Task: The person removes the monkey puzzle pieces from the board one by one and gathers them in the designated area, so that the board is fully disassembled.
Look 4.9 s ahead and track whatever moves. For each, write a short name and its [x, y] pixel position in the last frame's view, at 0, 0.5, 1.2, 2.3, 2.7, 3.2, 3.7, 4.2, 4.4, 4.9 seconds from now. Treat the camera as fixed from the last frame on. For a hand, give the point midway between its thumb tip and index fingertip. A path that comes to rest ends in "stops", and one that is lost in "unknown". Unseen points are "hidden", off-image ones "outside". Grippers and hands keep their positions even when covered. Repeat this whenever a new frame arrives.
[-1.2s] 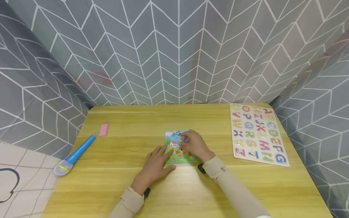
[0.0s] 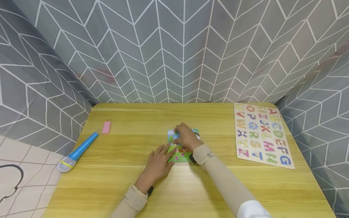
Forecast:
jigsaw piece with cloud and leaves: [174, 136] [174, 136] [174, 136] [174, 135] [176, 133] [199, 132] [204, 138] stops
left hand: [174, 157] [173, 157] [173, 157] [173, 157] [173, 156] [169, 156] [169, 151] [173, 140] stops
right hand: [172, 138] [172, 139] [172, 139] [171, 137] [172, 134] [195, 127] [200, 133] [201, 133] [201, 133] [188, 144]

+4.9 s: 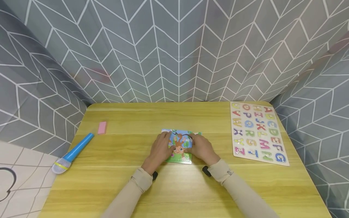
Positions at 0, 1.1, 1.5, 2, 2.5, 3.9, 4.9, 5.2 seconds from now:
jigsaw piece with monkey tail: [178, 135] [178, 135] [178, 135] [178, 135] [178, 135] [176, 135] [182, 132] [191, 129]
right hand: [185, 143] [183, 145] [183, 145] [178, 141] [177, 140] [174, 139] [181, 132] [194, 126]

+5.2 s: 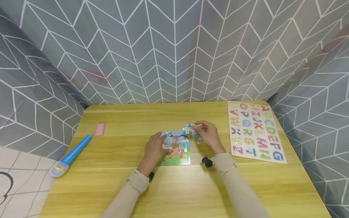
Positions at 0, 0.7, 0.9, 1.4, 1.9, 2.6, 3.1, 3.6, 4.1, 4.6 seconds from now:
jigsaw piece with monkey tail: [189, 130] [205, 133] [208, 134] stops
right hand: [192, 126] [209, 129] [211, 130] [211, 132] [211, 132] [195, 132] [179, 140] [177, 143] stops

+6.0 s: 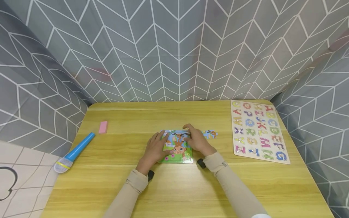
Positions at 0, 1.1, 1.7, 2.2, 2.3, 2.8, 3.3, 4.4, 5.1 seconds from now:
jigsaw piece with branch and leaves: [186, 134] [218, 133] [221, 134] stops
right hand: [181, 134] [219, 128] [223, 129] [223, 130] [223, 130] [201, 134] [180, 144] [174, 149] [175, 148]

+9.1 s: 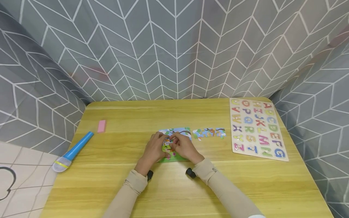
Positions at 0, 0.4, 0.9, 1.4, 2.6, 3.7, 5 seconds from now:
jigsaw piece with little house: [167, 145] [171, 143] [186, 143] [197, 144] [201, 143] hidden [206, 142]
right hand: [168, 143] [173, 141] [189, 143] [200, 143] [205, 142] [186, 143] [181, 144]

